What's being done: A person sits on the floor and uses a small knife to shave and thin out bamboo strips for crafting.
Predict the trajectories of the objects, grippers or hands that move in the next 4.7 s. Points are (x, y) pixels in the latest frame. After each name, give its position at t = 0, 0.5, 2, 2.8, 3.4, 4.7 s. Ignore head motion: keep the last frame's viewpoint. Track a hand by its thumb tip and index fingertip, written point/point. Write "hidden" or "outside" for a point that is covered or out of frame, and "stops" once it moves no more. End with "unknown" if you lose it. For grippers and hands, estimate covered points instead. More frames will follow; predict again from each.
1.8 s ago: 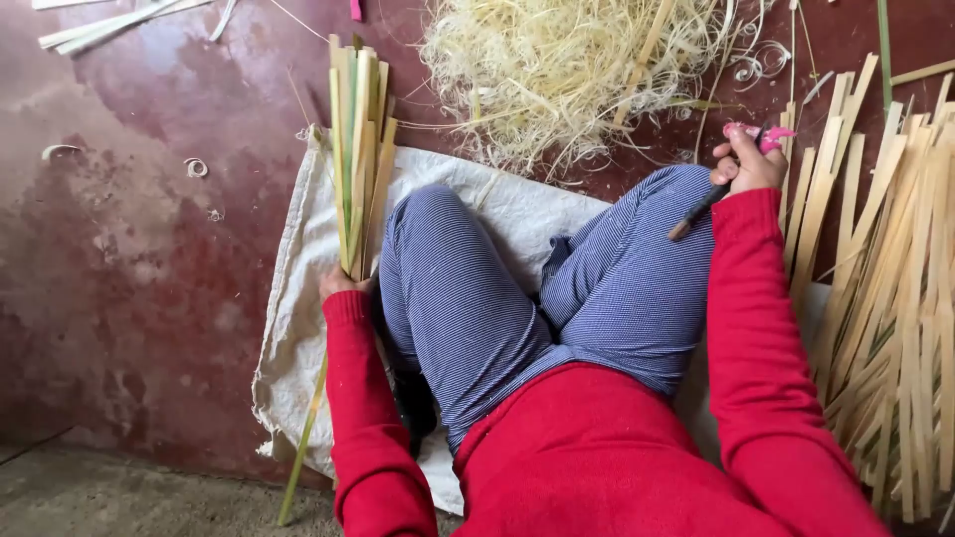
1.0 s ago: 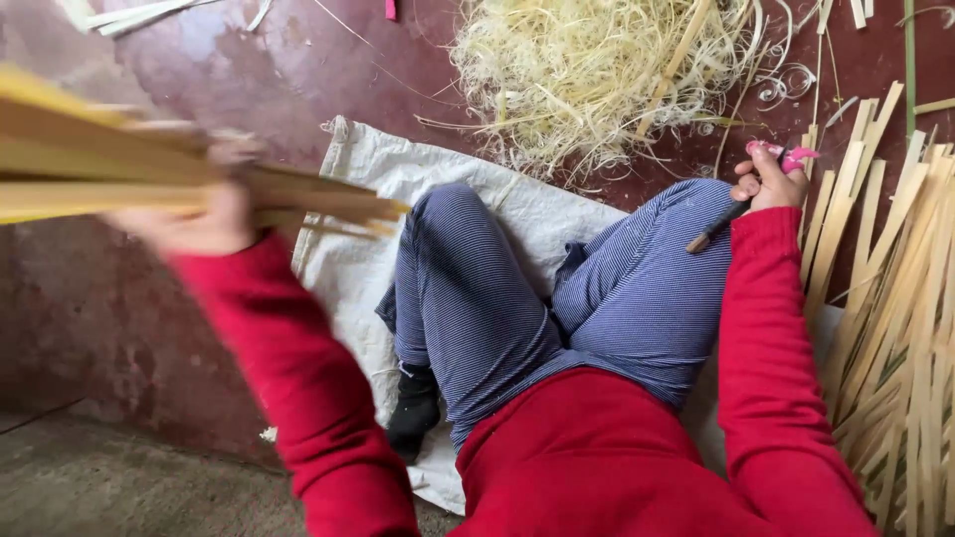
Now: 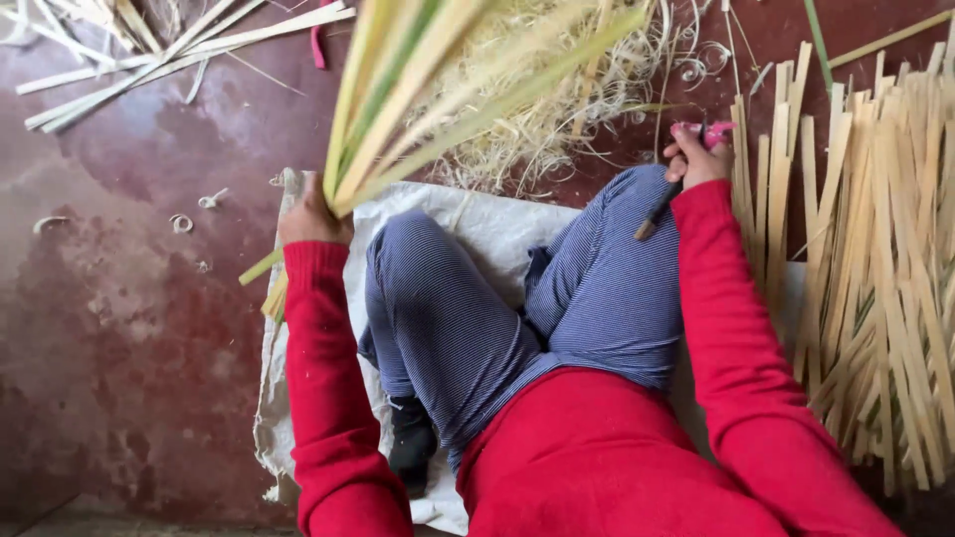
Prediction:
bundle of green and yellow bamboo strips: (380, 127) (397, 181) (330, 298) (355, 281) (466, 230) (466, 230)
small dark-handled knife: (667, 194) (670, 201) hidden (740, 185) (818, 337) hidden
left hand: (344, 208)/(327, 188) (343, 288)/(331, 271) (330, 397)/(310, 377) (363, 351)/(306, 319) (479, 278)/(455, 242) (420, 234)/(383, 208)
right hand: (674, 127)/(680, 136) (678, 131)/(684, 144) (470, 181)/(475, 152) (688, 162)/(696, 172) (791, 292)/(797, 292) (897, 329)/(945, 349)

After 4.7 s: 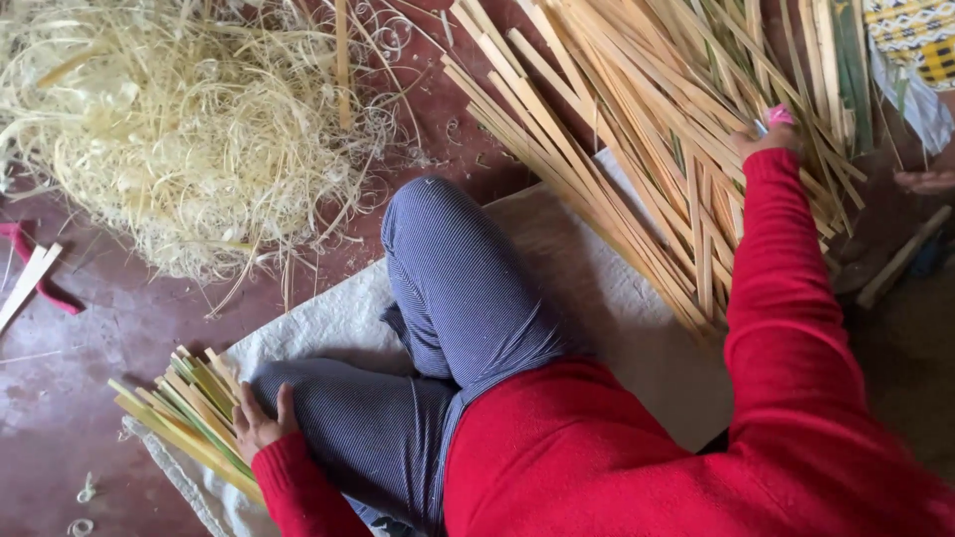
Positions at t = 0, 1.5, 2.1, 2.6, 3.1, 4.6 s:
small dark-handled knife: hidden (714, 184) (568, 245) (427, 303) hidden (423, 303)
single pale bamboo strip: hidden (670, 145) (409, 158) (318, 285) (332, 289) (344, 259)
left hand: (284, 386)/(240, 385) (287, 397)/(228, 402) (391, 325)/(388, 311) (355, 326)/(357, 313) (364, 329)/(362, 310) (378, 306)/(375, 299)
right hand: (730, 139)/(775, 127) (687, 172)/(707, 186) (389, 254)/(387, 230) (372, 277)/(376, 283) (367, 338)/(385, 355) (370, 303)/(367, 302)

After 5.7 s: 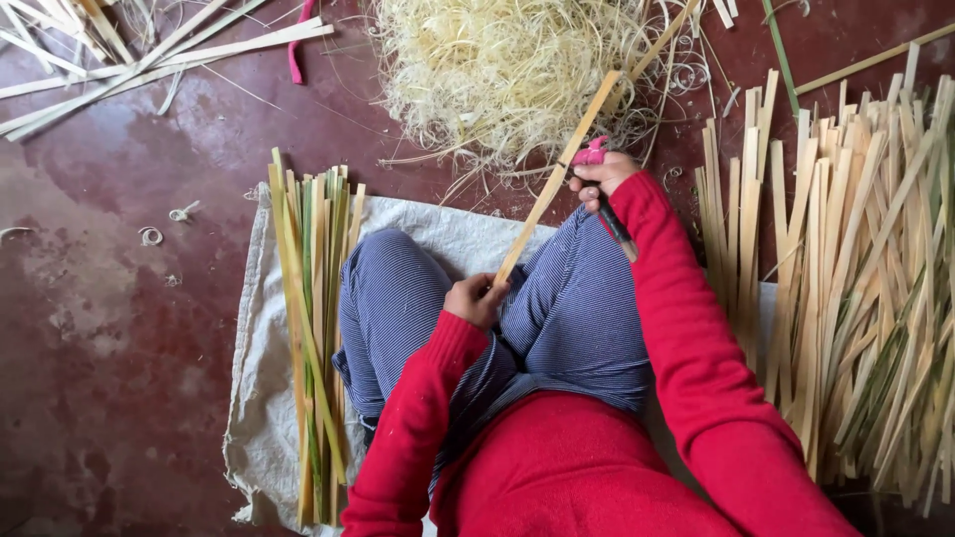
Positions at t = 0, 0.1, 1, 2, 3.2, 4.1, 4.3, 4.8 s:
small dark-handled knife: (600, 206) (597, 225) (563, 255) (581, 251) (599, 214) (562, 256) (560, 253) (565, 248)
single pale bamboo strip: (549, 191) (548, 169) (560, 136) (549, 135) (562, 165) (560, 139) (556, 140) (547, 148)
left hand: (507, 281)/(504, 278) (511, 272)/(510, 273) (523, 231)/(521, 239) (509, 234)/(514, 234) (520, 241)/(525, 256) (519, 231)/(518, 239) (516, 227)/(515, 246) (510, 238)/(511, 262)
right hand: (570, 171)/(570, 169) (560, 182)/(561, 179) (521, 225)/(525, 227) (538, 211)/(537, 208) (558, 177)/(563, 176) (518, 228)/(520, 225) (515, 225)/(520, 226) (521, 213)/(526, 214)

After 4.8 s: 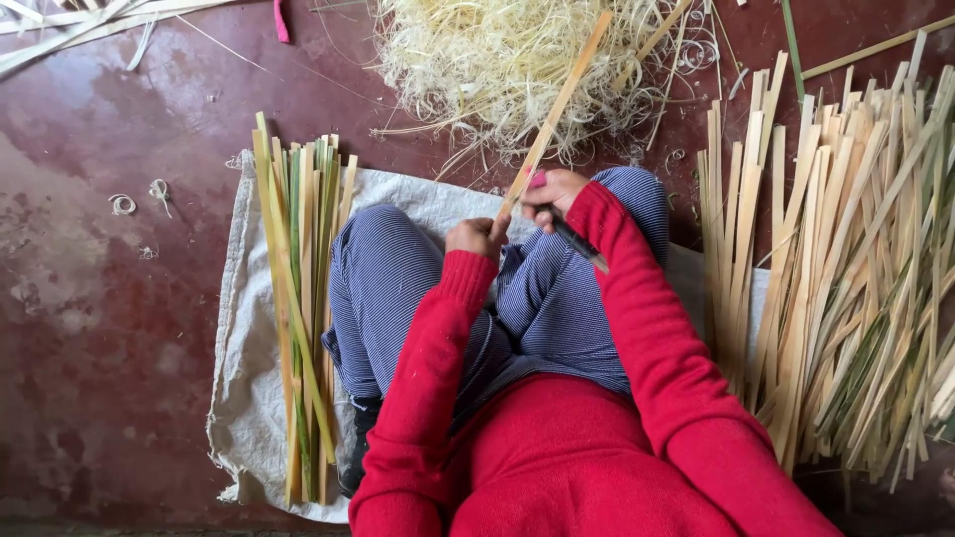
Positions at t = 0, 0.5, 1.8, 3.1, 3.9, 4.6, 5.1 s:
small dark-handled knife: (564, 230) (603, 189) hidden (593, 236) (594, 210) (580, 220) (585, 223)
single pale bamboo strip: (551, 125) (543, 183) (516, 99) (589, 107) (619, 78) (590, 96) (585, 123)
left hand: (509, 217)/(508, 242) (503, 271)/(498, 297) (482, 222)/(488, 226) (548, 211)/(549, 228) (549, 189)/(547, 206) (539, 195)/(537, 199) (528, 230)/(527, 232)
right hand: (521, 192)/(526, 193) (564, 158)/(566, 155) (558, 116)/(572, 108) (553, 193)/(558, 196) (559, 176)/(565, 179) (544, 186)/(542, 181) (550, 188)/(548, 179)

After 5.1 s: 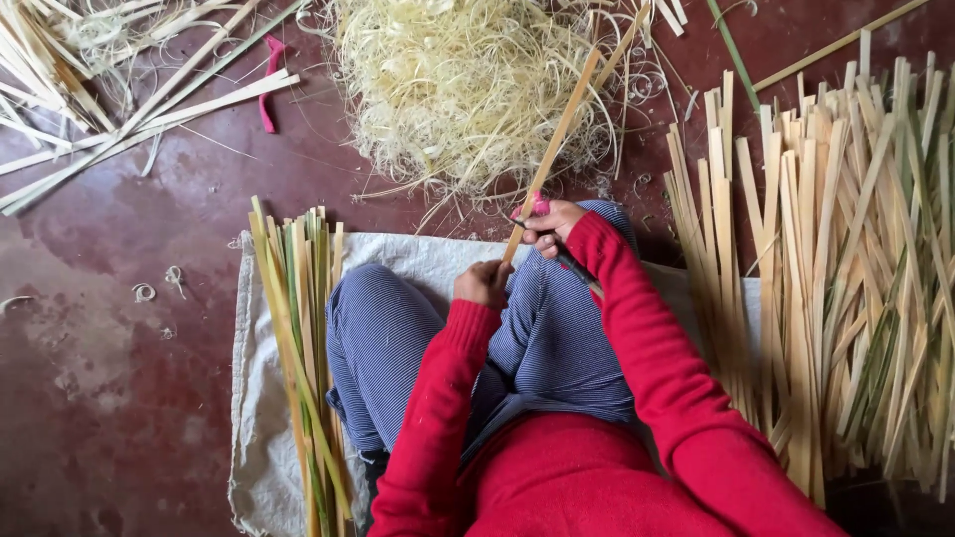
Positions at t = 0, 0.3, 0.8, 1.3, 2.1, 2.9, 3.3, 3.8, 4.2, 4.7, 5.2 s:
small dark-handled knife: (561, 254) (564, 248) (569, 256) (566, 257) (570, 258) (584, 253) (576, 261) (562, 258) (563, 258) (572, 249) (568, 238)
single pale bamboo strip: (548, 161) (536, 193) (564, 137) (550, 164) (518, 254) (542, 212) (528, 211) (525, 192) (524, 200) (532, 182) (524, 208)
left hand: (510, 267)/(510, 269) (497, 301)/(497, 299) (526, 239)/(523, 235) (513, 278)/(508, 271) (476, 376)/(480, 384) (501, 316)/(498, 320) (526, 237)/(524, 226) (531, 232)/(531, 235) (526, 237)/(523, 239) (529, 243)/(532, 248) (492, 287)/(496, 295)
right hand: (523, 225)/(520, 217) (529, 217)/(531, 213) (526, 227)/(526, 225) (526, 231)/(522, 227) (529, 232)/(532, 231) (545, 214)/(551, 219) (538, 222)/(542, 229) (523, 229)/(525, 229) (520, 233)/(526, 238) (533, 211)/(537, 217) (534, 200)/(541, 204)

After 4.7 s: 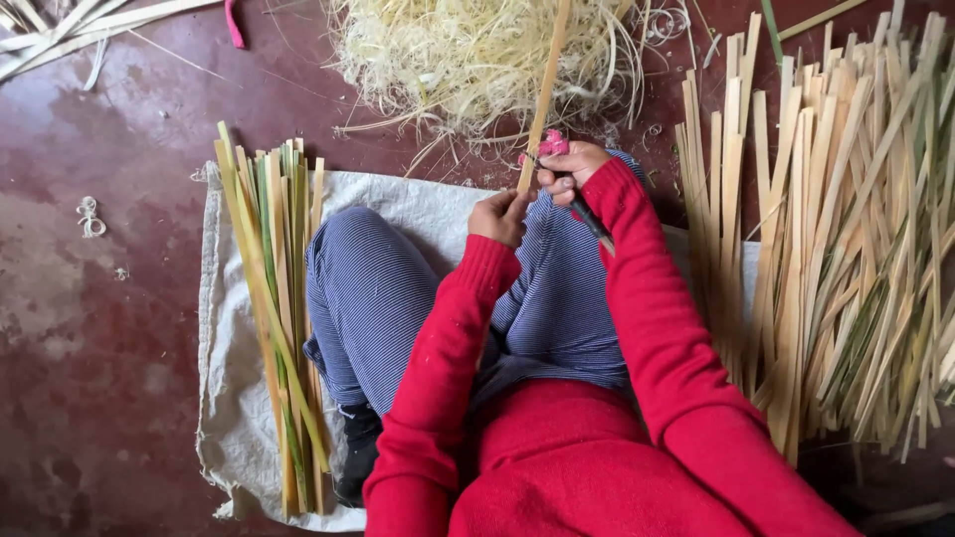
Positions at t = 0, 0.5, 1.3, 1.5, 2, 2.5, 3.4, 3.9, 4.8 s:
single pale bamboo strip: (537, 127) (527, 156) (543, 129) (540, 128) (545, 139) (547, 121) (520, 170) (519, 176) (519, 156)
left hand: (530, 194)/(532, 201) (488, 241)/(491, 250) (526, 188)/(519, 186) (522, 203)/(518, 202) (512, 253)/(507, 250) (531, 191)/(526, 190) (489, 287)/(488, 290) (495, 285)/(495, 288) (482, 267)/(482, 278)
right hand: (537, 159)/(541, 166) (538, 148)/(545, 153) (527, 178)/(533, 180) (529, 179)/(535, 180) (544, 158)/(550, 160) (533, 180)/(537, 183) (526, 176)/(530, 176) (531, 177)/(534, 178) (531, 156)/(536, 158)

